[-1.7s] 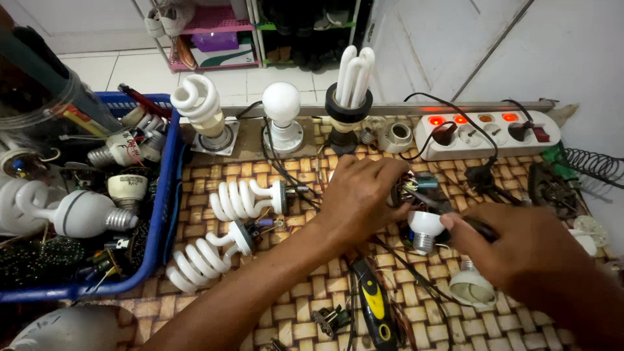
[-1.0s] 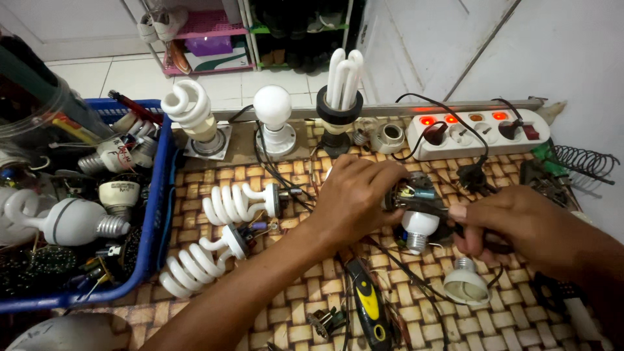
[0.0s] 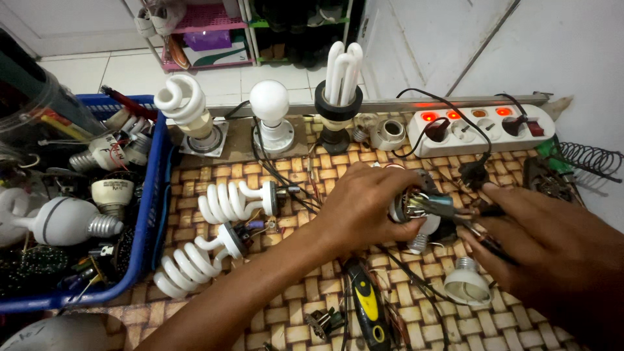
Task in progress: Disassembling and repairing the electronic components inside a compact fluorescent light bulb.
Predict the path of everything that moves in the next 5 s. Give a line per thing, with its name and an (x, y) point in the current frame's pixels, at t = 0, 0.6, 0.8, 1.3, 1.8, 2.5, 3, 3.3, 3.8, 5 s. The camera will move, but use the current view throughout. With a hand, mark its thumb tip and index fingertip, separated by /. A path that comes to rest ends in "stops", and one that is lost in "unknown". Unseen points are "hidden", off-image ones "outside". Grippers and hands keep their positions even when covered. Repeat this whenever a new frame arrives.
black-handled needle-nose pliers: (462, 218) (458, 216) (457, 217) (458, 224) (460, 229) (459, 235) (452, 236) (479, 212) (421, 195) (419, 191)
left hand: (420, 221)/(425, 186) (418, 218)/(424, 183) (417, 221)/(422, 185) (415, 218)/(420, 181) (417, 214)/(412, 181) (414, 219)/(421, 186) (420, 211)/(417, 176) (420, 217)/(419, 180) (416, 216)/(415, 177) (415, 217)/(413, 177)
right hand: (468, 249)/(477, 223) (471, 243)/(479, 223) (468, 246)/(479, 219) (464, 243)/(485, 242) (460, 238)/(462, 257) (466, 239)/(478, 288) (468, 233)/(472, 282) (474, 238)/(469, 221) (431, 211)/(427, 199) (418, 203)/(424, 194)

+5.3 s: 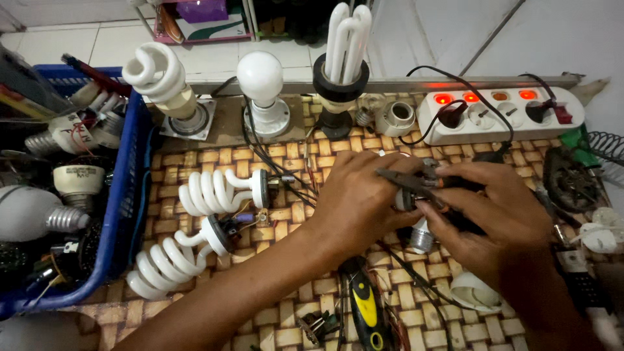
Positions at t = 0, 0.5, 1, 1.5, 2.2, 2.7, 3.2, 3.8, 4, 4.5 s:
spiral CFL bulb with exposed circuit board: (404, 199) (408, 200) (412, 202) (417, 197) (412, 196) (412, 197) (412, 198) (414, 199) stops
black-handled needle-nose pliers: (425, 188) (428, 188) (424, 182) (491, 158) (468, 211) (472, 212) (472, 210) (475, 211) (475, 213) (484, 224)
left hand: (419, 216)/(422, 169) (416, 212)/(417, 168) (406, 207)/(410, 167) (437, 215)/(432, 172) (430, 209)/(430, 172) (428, 212)/(429, 174) (427, 215)/(429, 174) (428, 217)/(426, 178) (428, 218)/(426, 178) (428, 218)/(431, 178)
right hand: (426, 201)/(437, 196) (428, 200)/(436, 197) (427, 204)/(430, 195) (497, 186)/(476, 183) (474, 230)/(482, 217) (476, 235)/(482, 222) (476, 232)/(485, 218) (479, 233)/(488, 223) (477, 236)/(486, 223) (481, 233)/(495, 232)

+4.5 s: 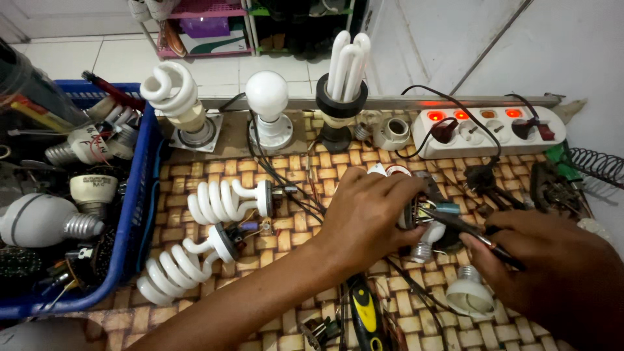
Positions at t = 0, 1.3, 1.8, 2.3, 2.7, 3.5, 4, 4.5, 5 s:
spiral CFL bulb with exposed circuit board: (413, 212) (417, 212) (418, 213) (421, 217) (419, 220) (414, 226) (413, 222) (418, 221) (418, 220)
black-handled needle-nose pliers: (476, 234) (473, 240) (482, 247) (443, 225) (438, 215) (429, 222) (435, 217) (486, 239) (484, 241)
left hand: (424, 228)/(425, 190) (431, 226)/(428, 194) (429, 232)/(430, 192) (429, 235)/(428, 196) (420, 234)/(423, 200) (424, 245)/(435, 201) (440, 233)/(435, 205) (435, 240)/(439, 199) (435, 243)/(437, 198)
right hand: (473, 242)/(486, 241) (469, 261)/(484, 257) (479, 263)/(481, 261) (433, 236)/(445, 226) (433, 228)/(441, 219) (436, 241)/(436, 226) (436, 237)/(436, 212) (497, 268)/(494, 259) (490, 268)/(500, 248)

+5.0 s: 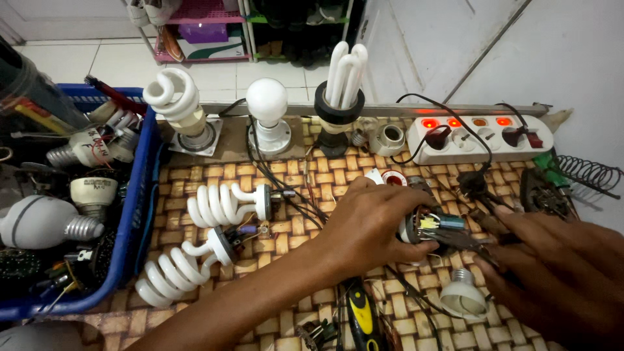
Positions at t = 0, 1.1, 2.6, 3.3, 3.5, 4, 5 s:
spiral CFL bulb with exposed circuit board: (413, 225) (416, 231) (403, 212) (388, 231) (389, 219) (392, 201) (402, 194)
black-handled needle-nose pliers: (478, 246) (489, 251) (478, 224) (472, 261) stops
left hand: (431, 248)/(432, 204) (429, 250)/(436, 208) (423, 231)/(432, 195) (404, 210)/(415, 203) (400, 197)/(414, 183) (405, 162)/(408, 161) (424, 211)/(408, 167)
right hand: (484, 272)/(492, 253) (496, 277)/(497, 261) (472, 248)/(482, 232) (439, 216)/(430, 154) (428, 207)/(423, 152) (425, 186)/(431, 140) (431, 191)/(439, 169)

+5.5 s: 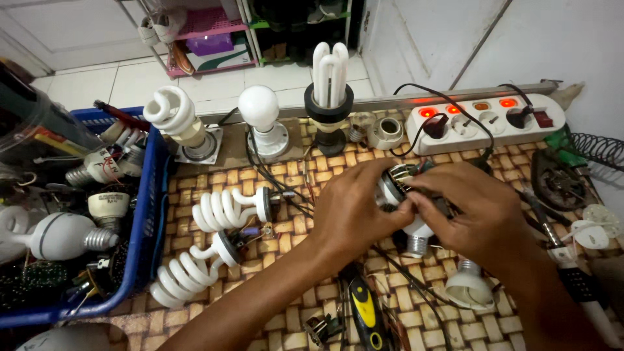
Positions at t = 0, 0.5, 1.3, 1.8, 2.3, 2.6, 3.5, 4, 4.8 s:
left hand: (405, 201)/(394, 161) (403, 207)/(392, 163) (406, 203)/(394, 162) (399, 202)/(391, 159) (403, 193)/(390, 147) (402, 199)/(391, 160) (399, 201)/(388, 166) (396, 205)/(379, 177) (384, 206)/(378, 179)
right hand: (414, 195)/(414, 183) (398, 204)/(407, 187) (420, 197)/(410, 184) (406, 197)/(409, 188) (412, 193)/(411, 172) (411, 191)/(410, 186) (405, 196)/(406, 194) (400, 197)/(395, 188) (400, 191)/(402, 195)

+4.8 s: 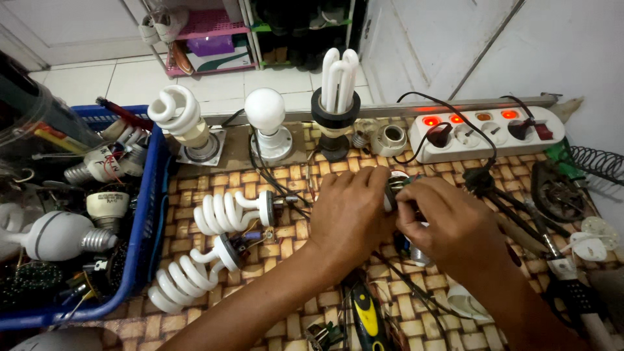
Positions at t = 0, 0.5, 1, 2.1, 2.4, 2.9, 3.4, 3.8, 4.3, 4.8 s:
spiral CFL bulb with exposed circuit board: (393, 191) (392, 193) (400, 195) (399, 201) (400, 201) (401, 204) (405, 205) (410, 205) (421, 223) (424, 225)
left hand: (386, 213)/(381, 185) (408, 204)/(395, 169) (423, 215)/(413, 171) (412, 216)/(404, 171) (412, 213)/(403, 177) (413, 220)/(410, 179) (421, 221)/(407, 186) (428, 222)/(418, 182) (432, 242)/(429, 198) (439, 238)/(435, 197)
right hand: (404, 197)/(406, 202) (444, 185)/(438, 156) (442, 187)/(427, 172) (420, 195)/(410, 181) (408, 204)/(408, 193) (420, 198)/(419, 191) (429, 196)/(427, 194) (438, 198)/(436, 196) (453, 219)/(449, 208) (467, 236)/(458, 225)

